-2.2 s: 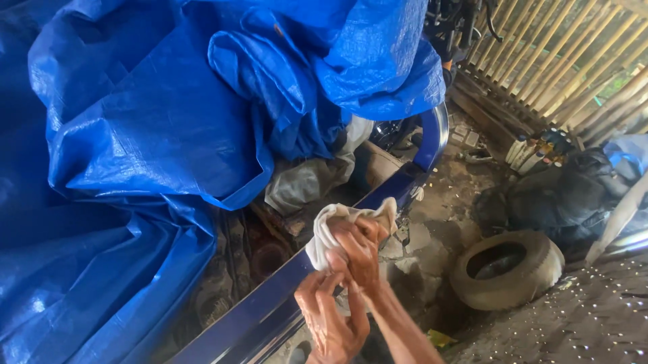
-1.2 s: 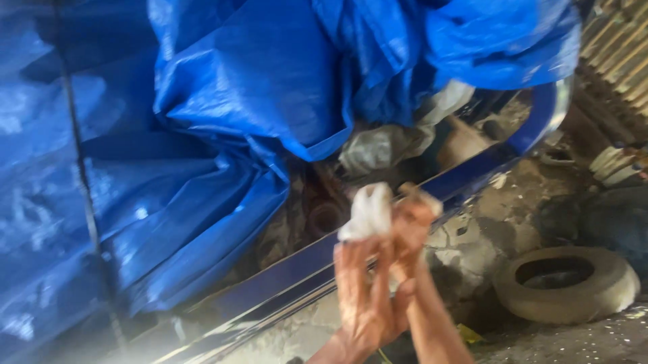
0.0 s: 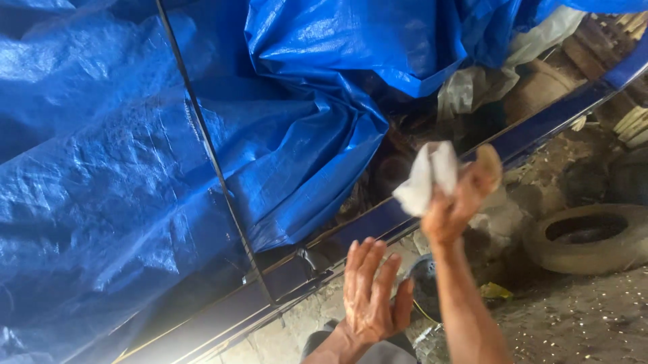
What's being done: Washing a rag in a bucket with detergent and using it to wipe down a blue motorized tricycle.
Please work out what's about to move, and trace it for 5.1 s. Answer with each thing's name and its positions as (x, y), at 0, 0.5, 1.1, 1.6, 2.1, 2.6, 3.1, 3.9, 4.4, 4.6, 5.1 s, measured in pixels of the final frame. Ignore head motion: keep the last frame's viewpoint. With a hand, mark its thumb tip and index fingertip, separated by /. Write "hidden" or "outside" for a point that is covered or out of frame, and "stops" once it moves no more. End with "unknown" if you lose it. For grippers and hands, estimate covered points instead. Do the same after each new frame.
white rag: (433, 179) (364, 214) (546, 121) (611, 94) (569, 136) (551, 146) (610, 120) (489, 194) (498, 188) (485, 201) (368, 262)
left hand: (404, 279)/(392, 255) (421, 263)/(405, 236) (559, 182)/(565, 142) (586, 145)/(591, 113) (605, 150)/(606, 128) (563, 188)/(563, 168) (598, 180)/(583, 151) (442, 229)/(433, 212) (413, 252)/(404, 231) (409, 264)/(398, 239) (352, 307)/(344, 275)
right hand: (422, 183)/(439, 166) (361, 228)/(372, 216) (524, 131)/(544, 112) (607, 104)/(616, 95) (589, 136)/(578, 127) (592, 133)/(585, 127) (605, 121)/(605, 110) (480, 202)/(483, 185) (485, 194)/(492, 179) (478, 205)/(480, 189) (352, 272)/(361, 253)

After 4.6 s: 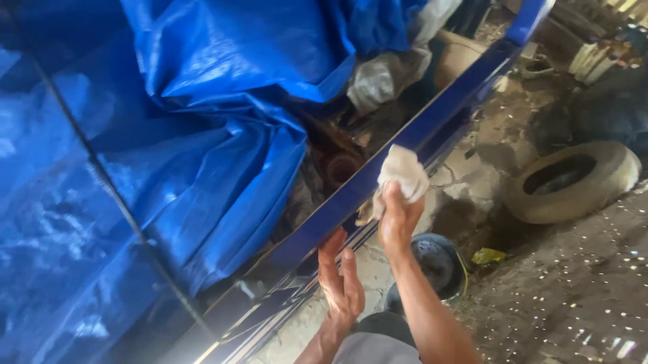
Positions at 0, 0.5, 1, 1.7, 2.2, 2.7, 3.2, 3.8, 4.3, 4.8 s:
white rag: (401, 176) (306, 259) (364, 236) (292, 294) (298, 281) (329, 266) (309, 289) (316, 301) (317, 275) (321, 260)
left hand: (346, 252)/(334, 230) (308, 305)/(300, 276) (314, 301)/(308, 284) (295, 324)/(291, 308) (304, 313)/(297, 294) (343, 285)/(338, 276) (324, 309)/(316, 300) (332, 312)/(316, 313) (334, 295)/(332, 292) (345, 285)/(347, 277)
right hand: (393, 181)/(397, 165) (291, 272)/(299, 252) (378, 250)/(371, 235) (293, 299)/(283, 296) (296, 280)/(300, 291) (339, 276)/(330, 270) (310, 301)/(308, 295) (318, 280)/(299, 282) (318, 282)/(315, 282) (323, 266)/(317, 252)

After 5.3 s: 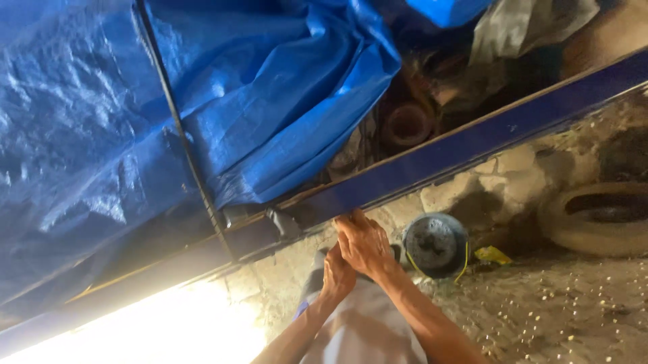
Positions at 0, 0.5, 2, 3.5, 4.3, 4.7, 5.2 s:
white rag: (349, 218) (410, 195) (565, 143) outside outside (641, 131) (609, 152)
left hand: (352, 250)/(354, 243) (382, 237)/(385, 227) (538, 174)/(546, 169) (637, 150)/(641, 119) (595, 169)/(601, 139) (592, 168)/(602, 138) (588, 159)/(592, 126)
right hand: (343, 228)/(337, 215) (402, 199)/(406, 185) (581, 122)/(577, 124) outside (643, 105)/outside outside (606, 159)/(619, 157)

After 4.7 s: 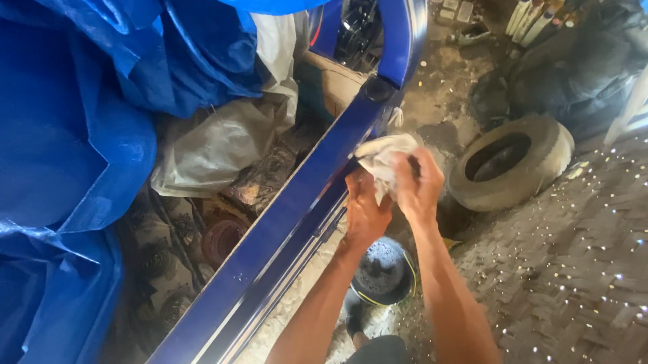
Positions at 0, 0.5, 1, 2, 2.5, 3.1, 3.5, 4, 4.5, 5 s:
white rag: (385, 159) (390, 174) (387, 171) (412, 120) (402, 130) (415, 102) (422, 85) (403, 104) outside (365, 142)
left hand: (389, 193)/(376, 164) (379, 188)/(363, 156) (378, 185)/(370, 164) (380, 190)/(376, 163) (361, 194)/(360, 183) (389, 187)/(388, 169) (385, 185)/(381, 166) (380, 185)/(377, 171) (377, 130)/(388, 113) (366, 172)/(366, 171)
right hand: (396, 156)/(397, 153) (390, 184)/(400, 174) (387, 182)/(396, 172) (379, 151)/(387, 114) (380, 163)/(388, 130) (396, 133)/(404, 101) (398, 122)/(400, 90) (388, 132)/(386, 113) (382, 6)/outside (390, 103)/(386, 75)

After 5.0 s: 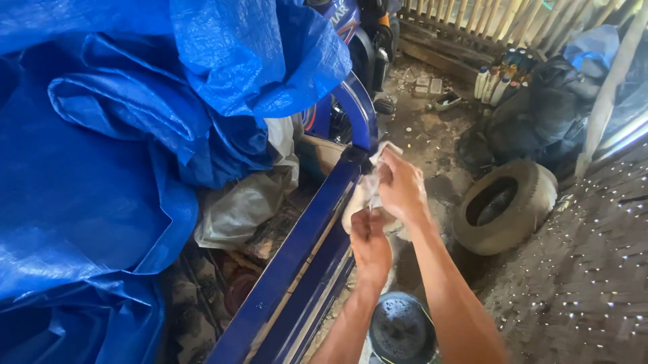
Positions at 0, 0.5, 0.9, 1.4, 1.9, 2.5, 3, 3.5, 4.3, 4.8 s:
white rag: (371, 190) (373, 144) (403, 216) (411, 219) (400, 215) (398, 211) (406, 244) (408, 222) (414, 211) (416, 224)
left hand: (375, 212)/(377, 212) (377, 195)/(379, 198) (385, 237)/(391, 233) (393, 236)/(393, 230) (388, 239)/(380, 225) (382, 233)/(377, 218) (377, 231)/(378, 220) (385, 229)/(388, 228) (384, 229)/(386, 221) (384, 227)/(384, 219)
right hand: (383, 162)/(377, 144) (376, 150)/(371, 145) (419, 230)/(413, 213) (414, 218)/(429, 206) (395, 229)/(396, 211) (387, 236)/(389, 211) (417, 256)/(412, 234) (392, 235)/(401, 215) (401, 211)/(407, 200) (413, 224)/(414, 211)

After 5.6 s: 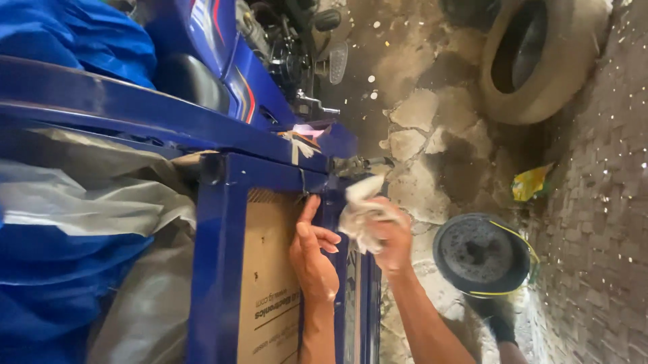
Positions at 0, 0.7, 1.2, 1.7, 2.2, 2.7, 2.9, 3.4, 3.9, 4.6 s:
white rag: (364, 212) (346, 202) (360, 204) (359, 202) (367, 205) (372, 213) (360, 193) (360, 180) (355, 191) (361, 186)
left hand: (301, 228)/(316, 202) (324, 217)/(307, 192) (326, 220)/(306, 195) (326, 221)/(302, 196) (331, 221)/(302, 197) (329, 221)/(301, 199) (336, 214)/(321, 200) (351, 223)/(347, 208) (368, 229)/(348, 205) (373, 228)/(351, 208)
right hand: (371, 221)/(361, 207) (333, 213)/(338, 189) (364, 208)/(363, 185) (354, 205)/(351, 183) (361, 206)/(358, 188) (368, 207)/(364, 192) (361, 197)/(360, 182) (353, 192)/(355, 175) (356, 202)/(355, 185) (359, 191)/(355, 179)

